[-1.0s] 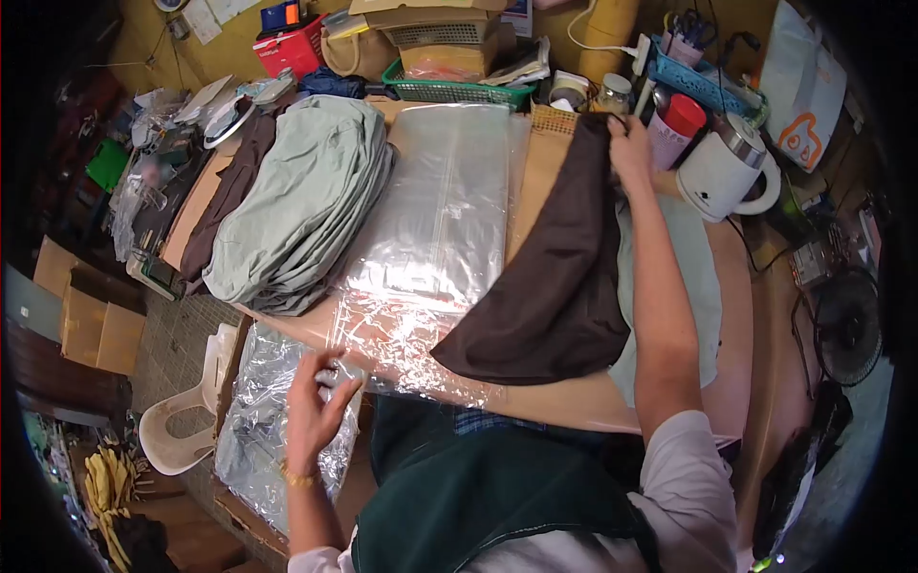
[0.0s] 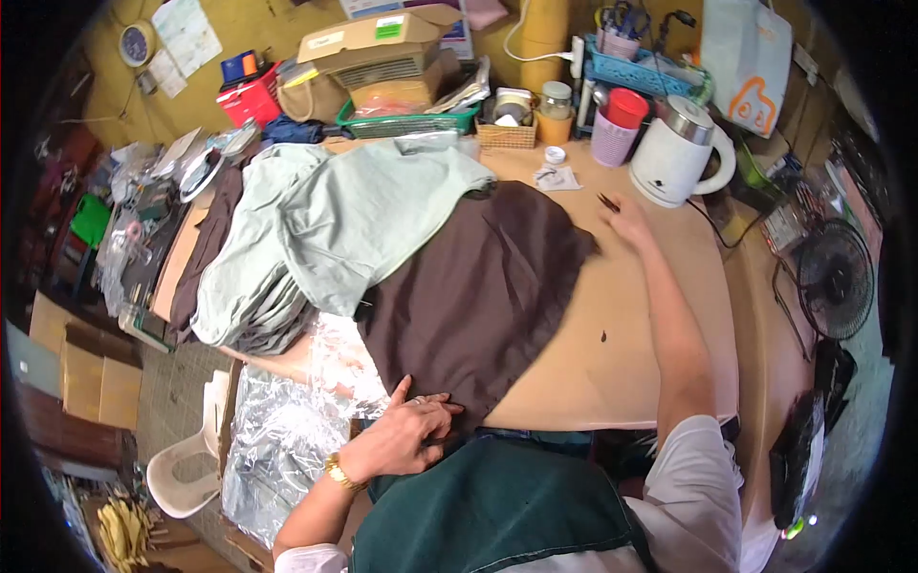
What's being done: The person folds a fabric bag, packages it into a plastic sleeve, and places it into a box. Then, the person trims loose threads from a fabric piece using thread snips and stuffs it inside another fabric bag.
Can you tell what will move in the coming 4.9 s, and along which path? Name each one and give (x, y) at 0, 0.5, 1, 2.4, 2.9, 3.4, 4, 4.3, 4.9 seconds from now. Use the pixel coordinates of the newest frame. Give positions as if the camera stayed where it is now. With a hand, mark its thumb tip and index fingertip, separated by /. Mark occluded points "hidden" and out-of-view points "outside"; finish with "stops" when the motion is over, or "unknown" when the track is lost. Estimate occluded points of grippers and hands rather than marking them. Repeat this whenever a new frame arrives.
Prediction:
pale green fabric bag with brown lining: (423, 251) (425, 251) (460, 312) (446, 239) (442, 227) (431, 316) (349, 65) (365, 140) (460, 300)
black thread snips: (610, 203) (620, 220) stops
left hand: (436, 447)/(438, 433) (417, 383)/(418, 385) (473, 358)/(462, 339) (491, 359)/(493, 319) (414, 346)/(408, 307) (359, 333)/(317, 310) (243, 315)/(200, 200) (289, 359)/(293, 279) (443, 408)/(425, 350)
right hand: (595, 206)/(604, 202) (586, 256)/(589, 248) (529, 398)/(540, 382) (455, 188)/(456, 156) (481, 130)/(472, 119) (497, 346)/(515, 319) (634, 235)/(634, 191) (603, 192)/(597, 115) (552, 362)/(558, 325)

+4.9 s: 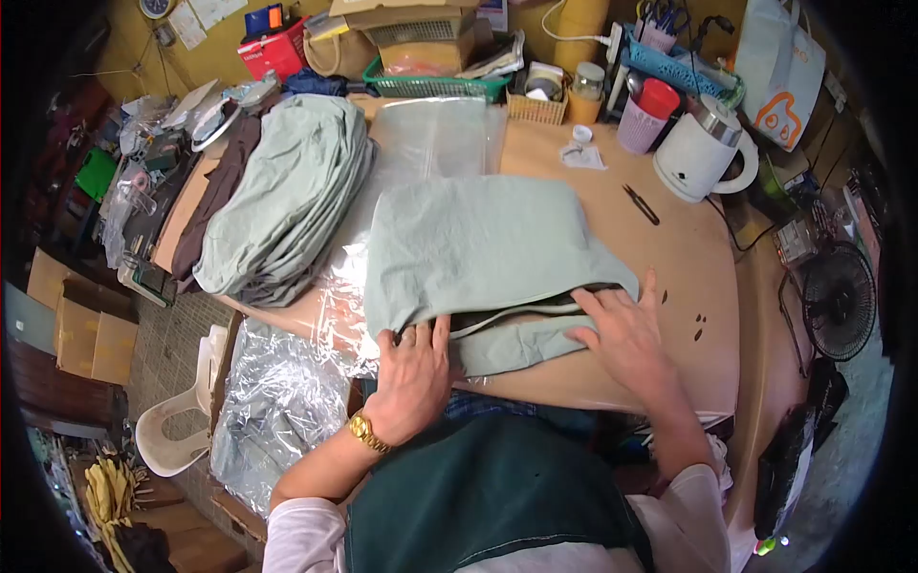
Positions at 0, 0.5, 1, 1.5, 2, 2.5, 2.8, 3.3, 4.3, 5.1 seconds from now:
pale green fabric bag with brown lining: (485, 261) (492, 261) (488, 273) (490, 272) (502, 267) (503, 263) (527, 256) (527, 250) (531, 252) (510, 263)
left hand: (456, 372)/(444, 309) (474, 336)/(449, 270) (509, 333)/(506, 318) (508, 283)/(503, 274) (531, 350)/(531, 340) (551, 298)/(557, 271) (475, 359)/(500, 345) (473, 338)/(460, 339) (478, 373)/(453, 357) (547, 364)/(559, 342)
right hand: (572, 334)/(581, 297) (497, 353)/(496, 322) (477, 381)/(484, 348) (477, 384)/(478, 341) (487, 377)/(483, 340) (523, 361)/(520, 342) (586, 279)/(590, 266) (482, 359)/(484, 341) (484, 358)/(481, 359) (579, 337)/(576, 328)

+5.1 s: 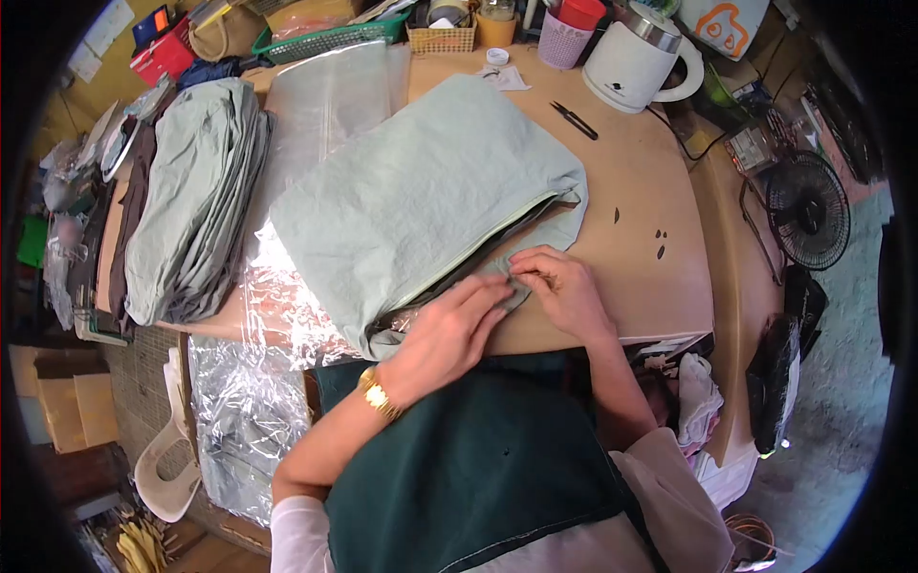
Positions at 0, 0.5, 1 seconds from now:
left hand: (492, 317)/(500, 289) (494, 312)/(495, 259) (495, 311)/(496, 260)
right hand: (525, 276)/(519, 266) (513, 292)/(509, 286) (564, 335)/(567, 340)

